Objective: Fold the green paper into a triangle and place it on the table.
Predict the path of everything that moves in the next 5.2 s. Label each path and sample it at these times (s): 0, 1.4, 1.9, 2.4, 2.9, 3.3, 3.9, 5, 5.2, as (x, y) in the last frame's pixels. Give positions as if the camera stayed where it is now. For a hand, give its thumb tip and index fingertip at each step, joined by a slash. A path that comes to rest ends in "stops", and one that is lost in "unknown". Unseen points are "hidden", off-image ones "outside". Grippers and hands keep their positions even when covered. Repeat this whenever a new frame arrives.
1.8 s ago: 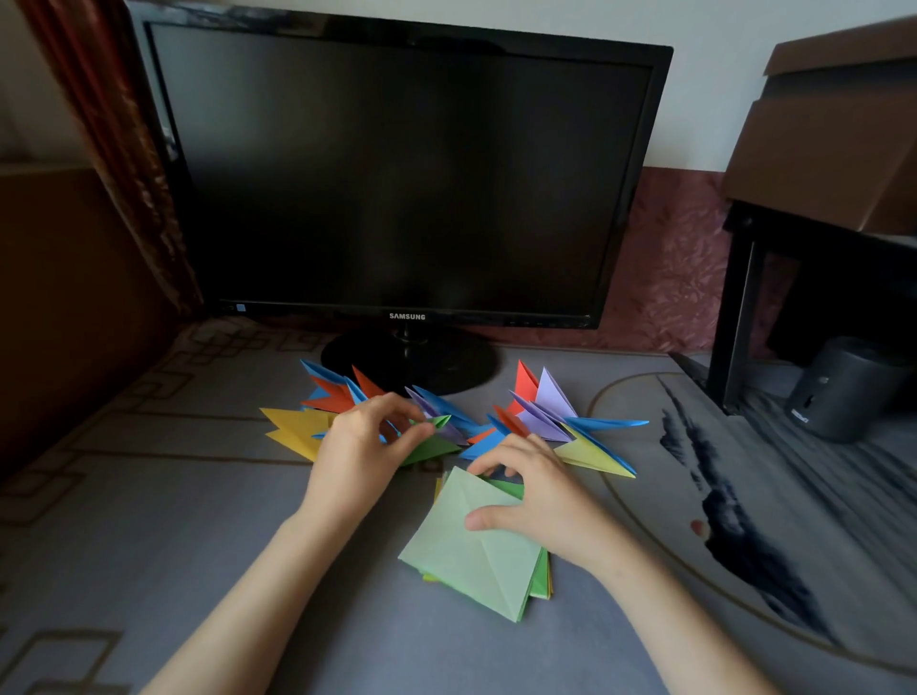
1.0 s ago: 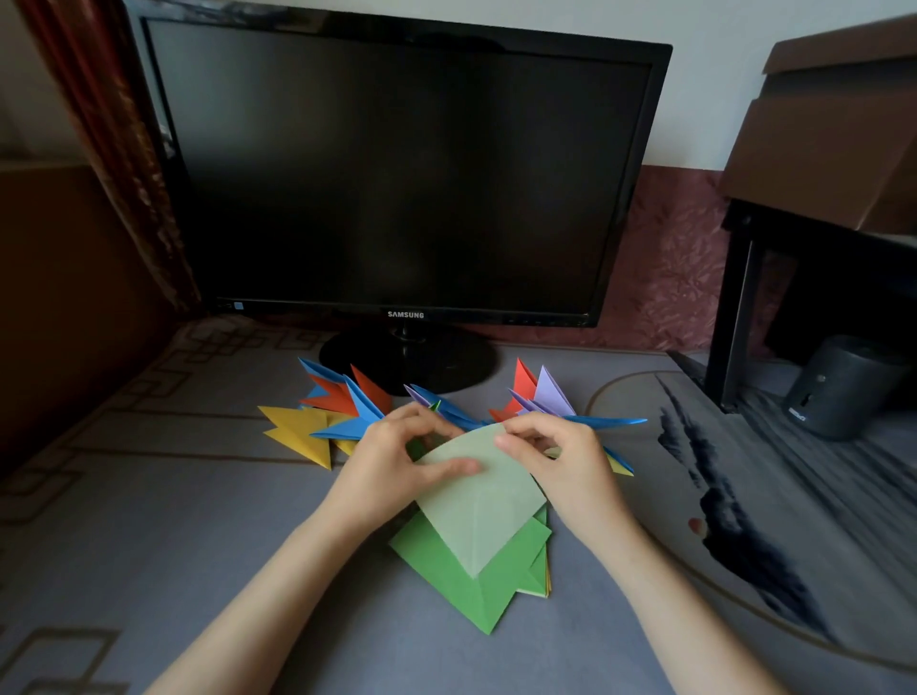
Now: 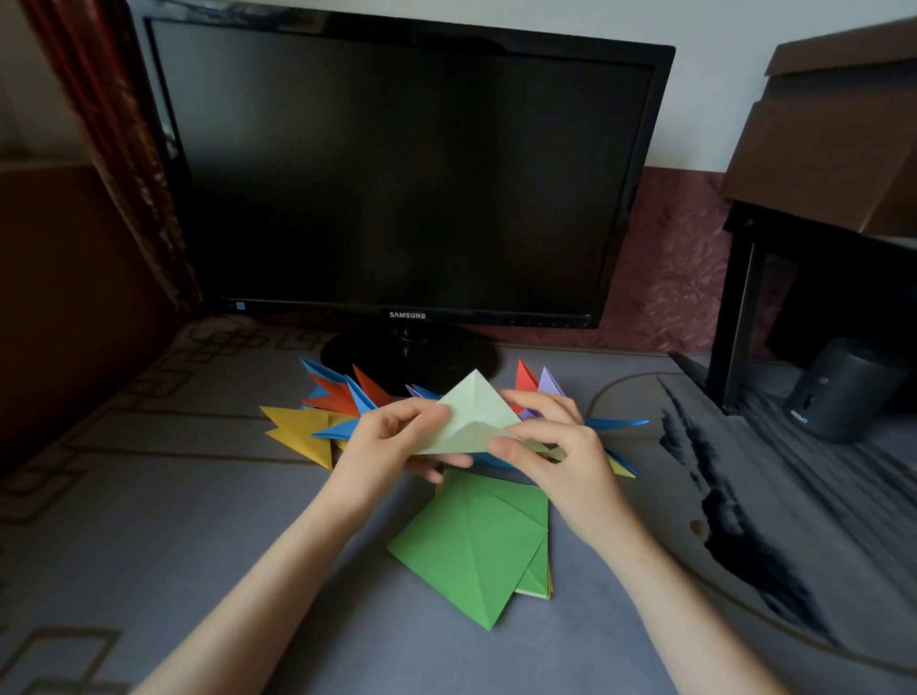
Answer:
pale green origami paper: (473, 420) (505, 405) (485, 426) (492, 429) (496, 430) (449, 396) (476, 428) (489, 437) (492, 436)
left hand: (443, 409)/(463, 419) (460, 416)/(467, 397) (470, 435)/(467, 423) (462, 422)/(457, 428) (473, 438)/(471, 428) (433, 406)/(424, 418) (465, 437)/(469, 434) (480, 441)/(489, 445) (475, 431)/(488, 438)
right hand: (480, 443)/(480, 440) (526, 418)/(538, 389) (487, 444)/(509, 394) (474, 460)/(491, 411) (479, 460)/(494, 405) (473, 461)/(488, 401) (492, 460)/(482, 444) (498, 432)/(501, 433) (496, 433)/(498, 433)

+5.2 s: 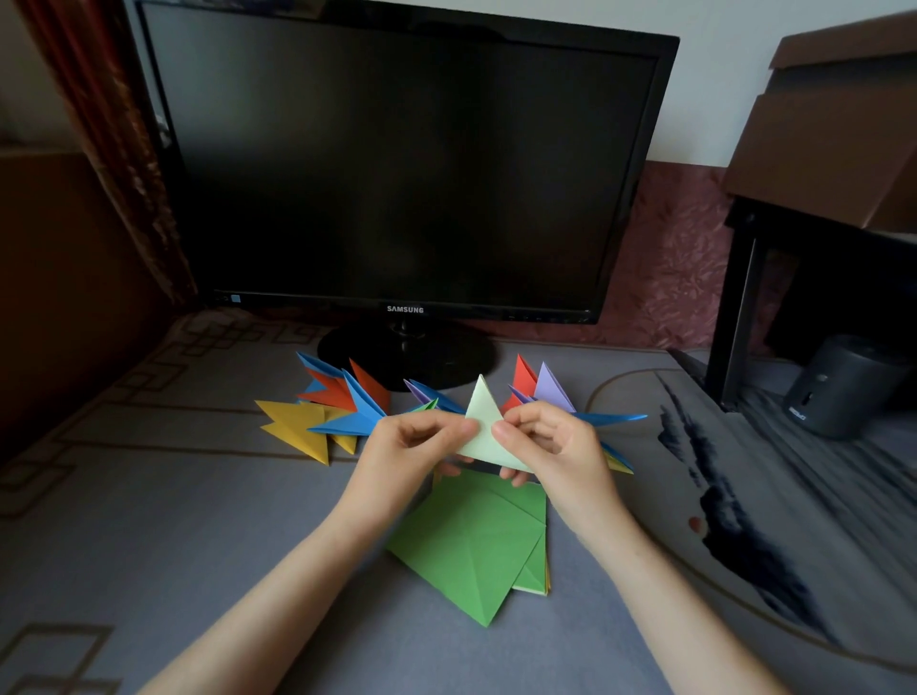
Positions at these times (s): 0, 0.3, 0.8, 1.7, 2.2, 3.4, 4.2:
pale green origami paper: (490, 431) (499, 467) (498, 448) (487, 462) (502, 448) (498, 445) (377, 442)
left hand: (473, 426)/(486, 434) (485, 447)/(491, 457) (488, 439)/(487, 442) (485, 447)/(485, 457) (481, 463)/(492, 434) (474, 446)/(459, 443) (363, 427)/(362, 422)
right hand: (494, 429)/(497, 429) (491, 427)/(491, 417) (511, 410)/(508, 414) (493, 434)/(492, 436) (509, 422)/(508, 425) (512, 421)/(509, 423) (468, 462)/(471, 465)

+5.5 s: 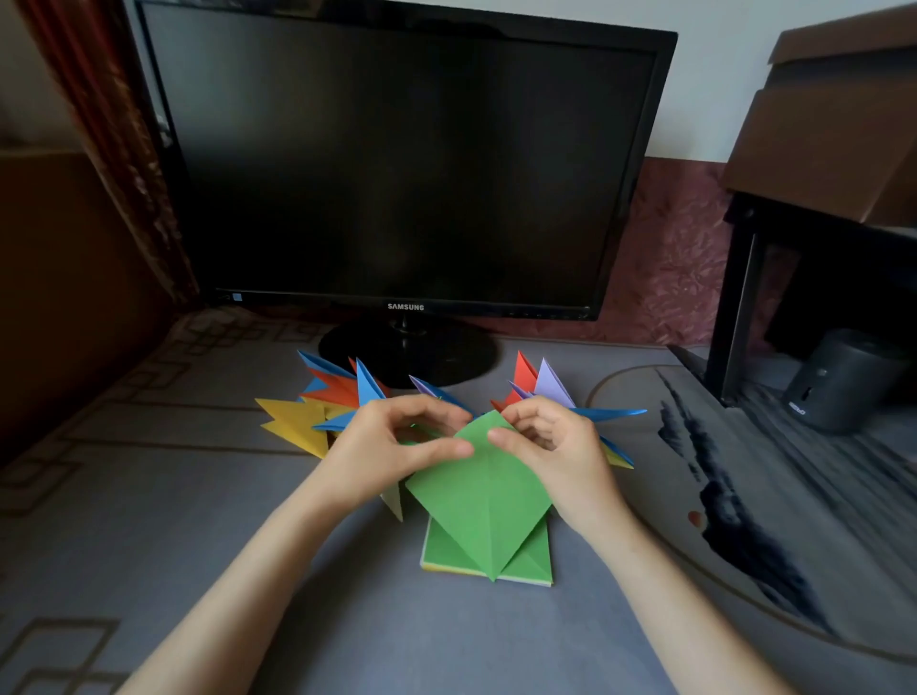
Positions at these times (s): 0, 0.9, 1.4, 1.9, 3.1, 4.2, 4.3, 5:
green origami paper: (484, 492) (458, 417) (482, 405) (489, 413) (478, 405) (485, 429) (486, 430) (495, 424)
left hand: (470, 450)/(469, 424) (428, 394)/(438, 384) (442, 400)/(456, 403) (473, 433)/(470, 415) (481, 439)/(465, 422) (486, 463)/(470, 443) (485, 464)/(470, 441) (446, 442)/(467, 382)
right hand: (486, 437)/(496, 427) (520, 456)/(469, 421) (493, 428)/(490, 422) (505, 419)/(516, 397) (480, 441)/(482, 439) (484, 440)/(493, 424) (486, 443)/(497, 440) (500, 427)/(509, 430)

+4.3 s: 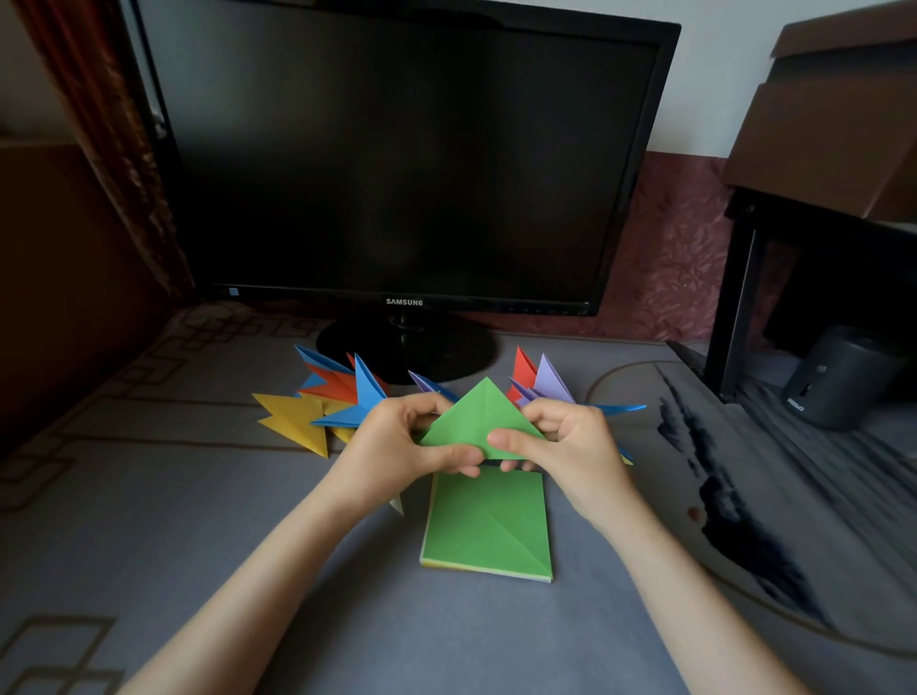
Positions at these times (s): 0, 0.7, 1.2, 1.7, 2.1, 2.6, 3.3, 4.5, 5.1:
pale green origami paper: (397, 506) (397, 506) (397, 506) (373, 502) (337, 465) (310, 484) stops
green origami paper: (486, 426) (494, 420) (499, 418) (484, 435) (483, 446) (481, 451) (483, 437) (493, 444) (497, 460)
left hand: (484, 460)/(470, 437) (445, 438)/(466, 377) (422, 430)/(452, 380) (381, 455)/(390, 410) (347, 424)/(354, 408) (372, 383)/(381, 373) (473, 434)/(468, 426) (488, 449)/(502, 444) (475, 440)/(489, 437)
right hand: (485, 439)/(497, 436) (500, 423)/(508, 425) (509, 420)/(514, 426) (494, 424)/(499, 425) (496, 435)/(501, 439) (491, 445)/(492, 443) (489, 428)/(480, 436) (502, 441)/(516, 430) (490, 457)/(507, 448)

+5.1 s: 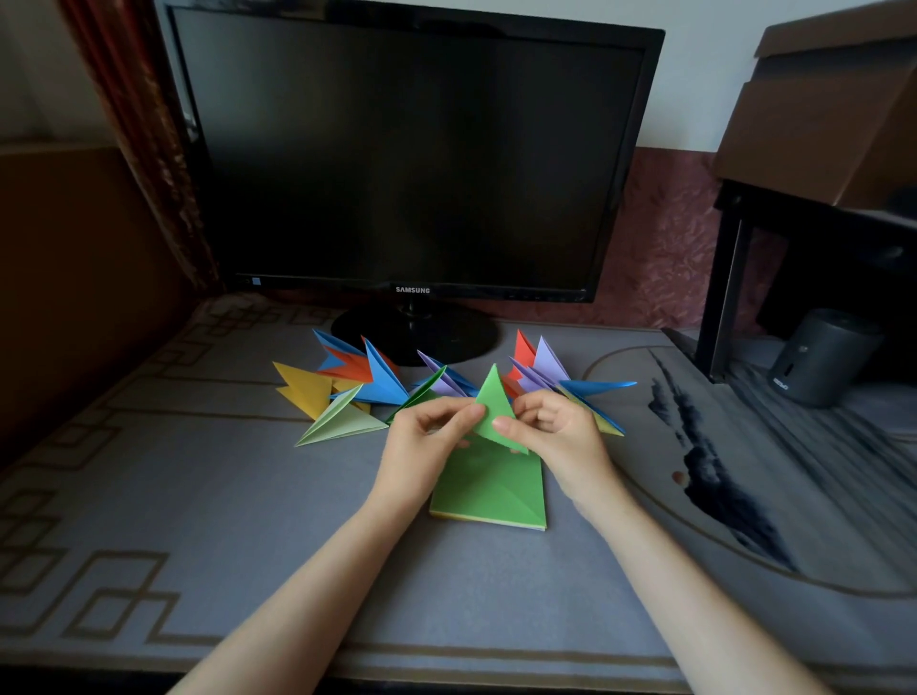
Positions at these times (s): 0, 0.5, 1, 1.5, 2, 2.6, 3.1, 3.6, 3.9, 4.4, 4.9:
green origami paper: (496, 414) (500, 453) (489, 451) (500, 430) (510, 425) (575, 401) (616, 437) (640, 432) stops
green origami paper: (489, 486) (489, 486) (489, 486) (489, 486) (489, 486) (489, 486) (489, 486) (489, 474) (480, 475) (492, 436) (486, 431)
left hand: (478, 408)/(491, 406) (493, 423)/(498, 425) (489, 421)/(489, 425) (493, 435)/(493, 422) (488, 446)/(494, 420) (470, 432)/(479, 417) (494, 465)/(481, 427) (488, 462)/(484, 413) (484, 431)/(482, 402) (479, 416)/(474, 408) (463, 405)/(469, 404)
right hand: (492, 425)/(507, 416) (498, 416)/(500, 412) (497, 419)/(496, 409) (517, 403)/(514, 403) (528, 402)/(527, 400) (597, 397)/(591, 387) (628, 425)/(621, 429) (616, 379)/(608, 377) (520, 415)/(518, 403) (519, 420)/(522, 410) (527, 467)/(487, 426)

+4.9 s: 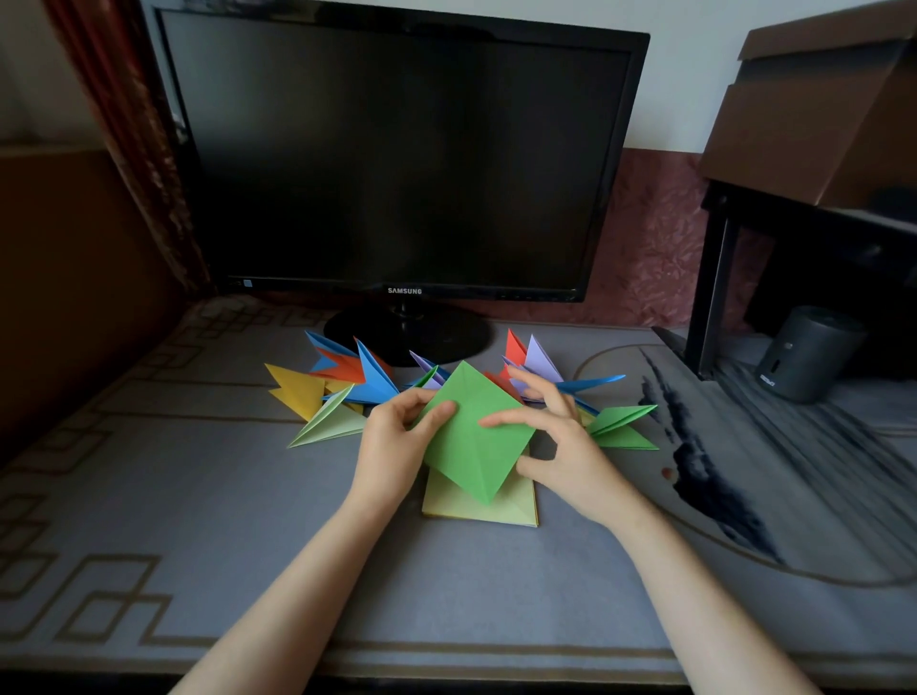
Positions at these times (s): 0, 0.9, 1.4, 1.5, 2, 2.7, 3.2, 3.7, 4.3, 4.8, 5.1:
green origami paper: (477, 430) (496, 407) (495, 412) (493, 410) (489, 405) (482, 405) (507, 424) (509, 417) (494, 418) (484, 417) (491, 401)
left hand: (455, 404)/(460, 403) (503, 431)/(493, 406) (501, 443)/(487, 403) (494, 441)/(484, 404) (492, 435)/(484, 400) (484, 433)/(476, 400) (480, 438)/(496, 399) (450, 397)/(461, 363) (470, 413)/(470, 412) (464, 409)/(466, 403) (468, 410)/(477, 404)
right hand: (519, 465)/(479, 425) (509, 422)/(523, 415) (507, 421)/(529, 397) (506, 420)/(528, 390) (496, 437)/(510, 385) (542, 385)/(536, 361) (513, 422)/(520, 419) (518, 414)/(520, 414) (495, 430)/(491, 409) (507, 443)/(490, 424) (505, 422)/(503, 423)

